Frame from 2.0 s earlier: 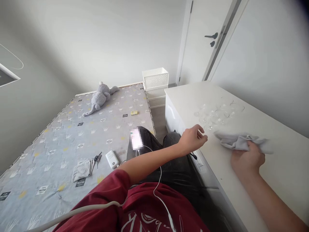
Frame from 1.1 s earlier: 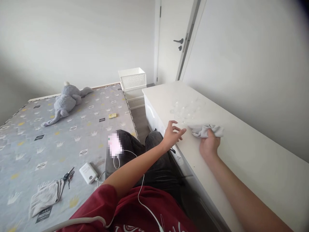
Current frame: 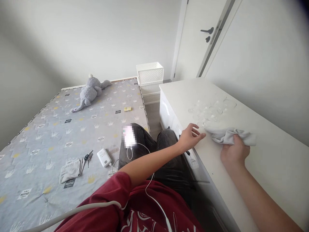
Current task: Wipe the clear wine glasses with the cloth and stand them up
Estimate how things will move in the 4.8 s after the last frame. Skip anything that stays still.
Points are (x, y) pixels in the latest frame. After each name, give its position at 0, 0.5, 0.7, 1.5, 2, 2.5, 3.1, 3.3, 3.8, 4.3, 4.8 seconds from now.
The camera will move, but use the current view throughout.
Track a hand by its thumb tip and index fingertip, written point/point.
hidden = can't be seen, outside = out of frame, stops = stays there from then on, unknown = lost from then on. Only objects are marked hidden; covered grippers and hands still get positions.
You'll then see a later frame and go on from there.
light gray cloth: (232, 137) (235, 137) (238, 138) (247, 134) (223, 133) (220, 131) (247, 129) (245, 129) (224, 128) (223, 132) (218, 136)
clear wine glass: (211, 133) (217, 132) (219, 133) (224, 126) (216, 130) (210, 127) (229, 126) (227, 128) (219, 125) (219, 135) (218, 133)
left hand: (209, 135)/(200, 129) (225, 132)/(210, 125) (223, 128)/(207, 121) (210, 117)/(206, 114) (219, 131)/(218, 121) (220, 129)/(214, 121) (219, 131)/(215, 123) (211, 135)/(205, 134) (226, 130)/(216, 142) (210, 142)/(206, 150) (211, 144)/(206, 150)
right hand: (232, 136)/(242, 131) (237, 133)/(242, 131) (236, 135)/(244, 132) (249, 133)/(253, 127) (223, 133)/(227, 123) (223, 131)/(220, 121) (239, 126)/(237, 124) (237, 126)/(237, 125) (252, 127)/(221, 122) (217, 131)/(218, 126) (217, 132)/(215, 136)

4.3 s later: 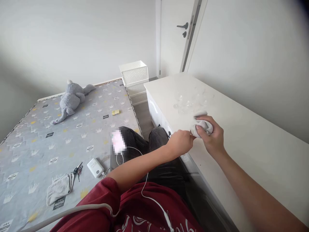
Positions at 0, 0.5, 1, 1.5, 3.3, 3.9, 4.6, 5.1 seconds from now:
light gray cloth: (202, 126) (199, 129) (193, 137) (192, 137) (191, 146) (197, 129) (200, 132) (179, 152)
clear wine glass: (199, 128) (199, 127) (197, 133) (197, 132) (193, 130) (201, 133) (200, 112) (261, 123)
left hand: (193, 136)/(190, 145) (194, 138)/(190, 145) (106, 146)/(103, 146) (118, 150)/(114, 149) (195, 132)/(192, 129) (209, 141)/(212, 123) (220, 125)/(218, 102) (281, 136)/(267, 120)
right hand: (196, 126)/(197, 120) (198, 126)/(197, 130) (190, 134)/(193, 137) (188, 135)/(193, 139) (186, 139)/(188, 140) (196, 130)/(194, 128) (191, 129)/(191, 131) (178, 147)/(177, 149)

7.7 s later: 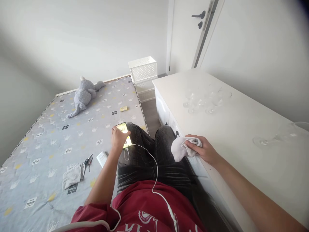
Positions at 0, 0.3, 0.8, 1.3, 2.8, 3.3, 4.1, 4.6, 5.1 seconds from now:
light gray cloth: (184, 148) (184, 148) (184, 148) (184, 147) (186, 145) (185, 134) (237, 138) (236, 135) (232, 136)
clear wine glass: hidden hidden hidden hidden hidden (196, 101) (196, 101) (198, 100) (211, 112)
smartphone with white cable: (124, 135) (124, 132) (124, 133) (123, 131) (112, 145) hidden hidden hidden (118, 142)
left hand: (129, 131)/(117, 127) (128, 129)/(120, 122) (129, 130)/(124, 123) (128, 130)/(118, 123) (117, 137)/(110, 135) unknown
right hand: (186, 141)/(190, 148) (186, 142)/(189, 148) (185, 142)/(190, 148) (185, 142)/(190, 148) (192, 136)/(188, 133) (210, 127)/(198, 136) (252, 136)/(252, 131) (254, 131)/(256, 126) (250, 132)/(250, 127)

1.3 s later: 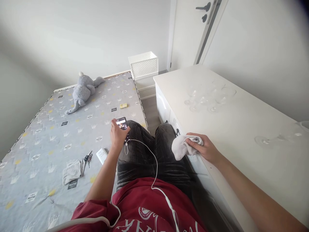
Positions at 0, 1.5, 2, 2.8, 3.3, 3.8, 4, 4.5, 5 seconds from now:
light gray cloth: (185, 146) (187, 144) (186, 132) (241, 138) (239, 134) (235, 134) (239, 134) (229, 140) (222, 139)
clear wine glass: hidden hidden (199, 98) (199, 98) (201, 97) (214, 110) (218, 125) (223, 137) (220, 138)
smartphone with white cable: (123, 128) (112, 142) hidden hidden hidden (117, 139) stops
left hand: (128, 127)/(117, 120) (117, 134)/(109, 132) unknown
right hand: (187, 140)/(191, 147) (194, 134)/(190, 131) (214, 125)/(200, 135) (257, 136)/(256, 131) (258, 131)/(260, 125) (254, 131)/(254, 126) (248, 134)/(247, 129) (234, 151)/(230, 124) (228, 150)/(223, 125)

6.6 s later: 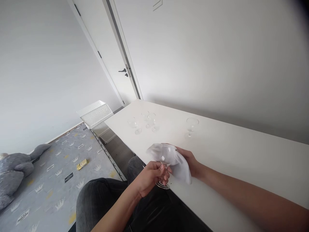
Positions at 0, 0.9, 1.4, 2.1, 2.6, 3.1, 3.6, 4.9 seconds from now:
light gray cloth: (172, 162) (171, 151) (170, 156) (165, 158) (168, 157) (176, 168) (177, 200) hidden
clear wine glass: (163, 159) (166, 147) (167, 149) (160, 154) (155, 163) (164, 169) (207, 154) (224, 135)
left hand: (167, 164)/(172, 172) (166, 153)/(167, 163) (171, 155)/(175, 162) (169, 150)/(163, 145) (169, 167)/(160, 152) (179, 179)/(170, 157) (224, 168)/(213, 144) (156, 127)/(155, 128)
right hand: (174, 149)/(161, 151) (174, 146)/(167, 135) (168, 153)/(166, 150) (164, 164)/(166, 165) (171, 143)/(162, 147) (163, 154)/(162, 160) (168, 198)/(164, 188) unknown

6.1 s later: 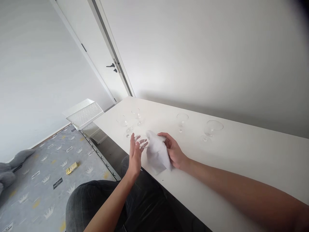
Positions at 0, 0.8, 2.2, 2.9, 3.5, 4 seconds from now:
light gray cloth: (157, 153) (156, 157) (161, 149) (157, 158) (160, 162) (156, 157)
clear wine glass: (142, 140) (148, 146) (154, 150) (155, 155) (156, 154) (153, 156)
left hand: (138, 142)/(135, 133) (155, 147)/(148, 143) (147, 156)/(149, 152) (148, 158)/(144, 162) (149, 158)/(147, 153) (150, 158)/(149, 168)
right hand: (158, 148)/(158, 135) (157, 156)/(155, 135) (161, 143)/(156, 138) (156, 157)/(148, 153) (156, 151)/(155, 156) (155, 156)/(154, 140)

